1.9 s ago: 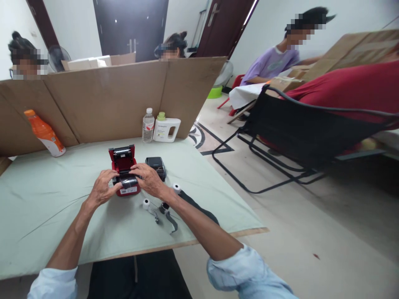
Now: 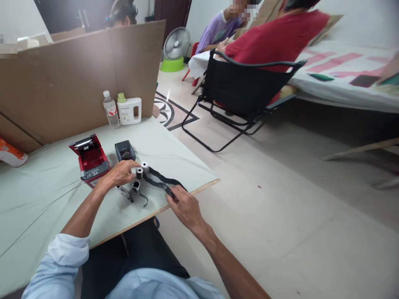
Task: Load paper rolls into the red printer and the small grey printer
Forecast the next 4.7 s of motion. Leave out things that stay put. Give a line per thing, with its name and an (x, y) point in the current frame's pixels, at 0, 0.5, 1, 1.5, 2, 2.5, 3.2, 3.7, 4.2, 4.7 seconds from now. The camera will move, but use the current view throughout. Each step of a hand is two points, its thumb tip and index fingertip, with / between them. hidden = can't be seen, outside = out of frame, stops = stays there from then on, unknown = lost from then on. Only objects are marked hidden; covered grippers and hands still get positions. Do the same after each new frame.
left hand: (132, 174)/(141, 168) (122, 192)/(126, 182) (117, 192)/(123, 188) (116, 196)/(125, 191) (133, 188)/(140, 180) (131, 190)/(135, 188) (124, 187)/(123, 190) (127, 188)/(130, 188) (137, 179)/(143, 172) (121, 180)/(128, 176)
right hand: (168, 193)/(166, 194) (153, 206)/(153, 197) (153, 201)/(148, 192) (154, 200)/(148, 195) (152, 197)/(150, 202) (151, 194)/(151, 200) (143, 172)/(145, 183) (157, 194)/(153, 194) (172, 177)/(169, 179) (174, 174)/(173, 177)

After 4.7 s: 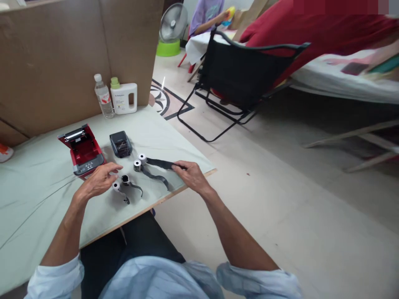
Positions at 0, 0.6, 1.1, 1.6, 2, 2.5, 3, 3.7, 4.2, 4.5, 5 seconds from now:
red printer with black lid: (85, 155) (85, 155) (85, 155) (85, 155) (85, 155) (85, 155) (87, 161) (83, 164) (85, 163) stops
white paper roll with long black tail: (143, 159) (137, 157) (132, 158) (100, 163) (86, 158) (88, 163) (87, 167) hidden hidden hidden hidden
left hand: (117, 175)/(124, 169) (116, 185)/(121, 178) (127, 163)/(130, 148) (97, 163)/(99, 163) (84, 159)/(87, 159) (85, 163)/(90, 162) (69, 154)/(62, 138) (76, 178)/(72, 159) (81, 182)/(78, 166) stops
right hand: (172, 166)/(170, 169) (164, 156)/(162, 160) (134, 138)/(128, 143) (89, 133)/(85, 139) (78, 132)/(75, 138) (85, 160)/(84, 163) (94, 188)/(90, 191) (94, 192)/(88, 192) (90, 193)/(89, 194) (89, 195)/(89, 196) (95, 172)/(92, 158)

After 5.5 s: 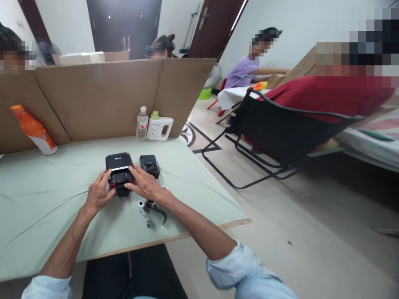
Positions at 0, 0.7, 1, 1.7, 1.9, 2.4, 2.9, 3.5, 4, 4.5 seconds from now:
red printer with black lid: (120, 172) (122, 169) (122, 170) (75, 176) (66, 180) stops
small grey printer: (149, 165) (149, 165) (149, 165) (149, 165) (149, 165) (150, 165) (148, 163) (121, 176) stops
left hand: (114, 187)/(113, 170) (117, 186)/(114, 170) (116, 188)/(112, 168) (71, 194)/(63, 174) (63, 194)/(54, 177) (110, 182)/(111, 168) (145, 175)/(144, 162) (115, 189)/(115, 174) (117, 187)/(113, 173) (116, 188)/(115, 177)
right hand: (126, 185)/(127, 167) (128, 186)/(128, 169) (127, 184)/(129, 166) (74, 195)/(80, 169) (65, 198)/(71, 176) (150, 159)/(153, 150) (151, 159)/(151, 169) (129, 177)/(124, 171) (129, 181)/(121, 177) (129, 183)/(124, 173)

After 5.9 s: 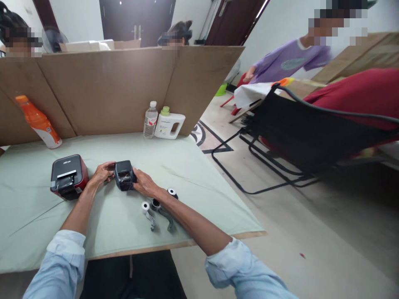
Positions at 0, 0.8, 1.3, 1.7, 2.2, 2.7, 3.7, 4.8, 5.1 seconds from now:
paper roll with black outer wrap: hidden hidden hidden (125, 166) (146, 163) (172, 163) (180, 186) stops
left hand: (114, 174)/(117, 162) (116, 172)/(116, 161) (115, 160)/(115, 163) (117, 169)/(117, 163) (118, 161)/(114, 157) (169, 169)/(170, 164) (153, 183)/(158, 182) (145, 212)/(147, 208) (147, 214)/(149, 211)
right hand: (130, 184)/(129, 174) (130, 182)/(127, 166) (129, 176)/(121, 173) (127, 154)/(132, 161) (156, 143)/(162, 152) (193, 150)/(195, 161) (220, 232)/(218, 222) (156, 222)/(152, 219) (158, 219)/(153, 218)

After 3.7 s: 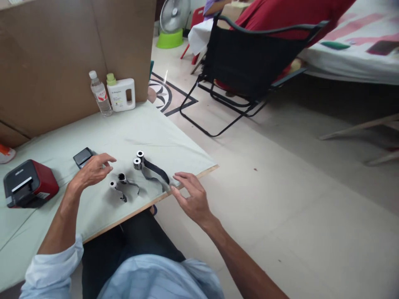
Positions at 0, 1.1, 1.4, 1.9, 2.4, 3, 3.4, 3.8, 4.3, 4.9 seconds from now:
small grey printer: (84, 159) (84, 159) (84, 159) (88, 168) stops
small white paper roll with short tail: (113, 185) (111, 192) (109, 194) (104, 184) (88, 168) (83, 158) (84, 160) (85, 162) (86, 162) hidden
left hand: (110, 167)/(117, 164) (111, 195)/(113, 191) (111, 197)/(114, 193) (83, 171)/(84, 161) (74, 159)/(75, 158) (80, 166)/(81, 158) (83, 164)/(82, 161) (85, 164)/(85, 162) (84, 166)/(87, 164) (83, 165)/(86, 157)
right hand: (173, 185)/(170, 179) (124, 200)/(121, 198) (120, 197)/(116, 198) (109, 176)/(104, 181) (89, 160)/(91, 167) (81, 153)/(81, 157) (78, 156)/(78, 159) (87, 160)/(86, 162) (86, 163)/(87, 164) (89, 167)/(93, 170)

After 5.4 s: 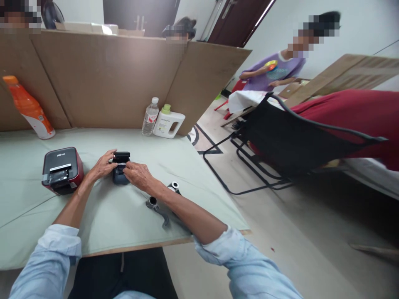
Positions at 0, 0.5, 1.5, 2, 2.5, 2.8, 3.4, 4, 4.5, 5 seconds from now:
small grey printer: (121, 169) (121, 170) (121, 170) (122, 170) (122, 169) (122, 169) (121, 168) (149, 164) (155, 161) (155, 161)
left hand: (116, 165)/(120, 161) (116, 168)/(114, 167) (117, 174)/(118, 165) (120, 184)/(118, 165) (119, 183)/(116, 165) (118, 183)/(114, 162) (117, 182)/(114, 161) (146, 177)/(145, 156) (140, 202)/(148, 185) (151, 201)/(155, 198)
right hand: (125, 172)/(126, 176) (125, 174)/(126, 178) (124, 177)/(124, 177) (128, 182)/(125, 164) (128, 182)/(126, 163) (128, 181)/(128, 162) (127, 179)/(126, 163) (153, 173)/(152, 161) (167, 207)/(164, 193) (175, 201)/(178, 186)

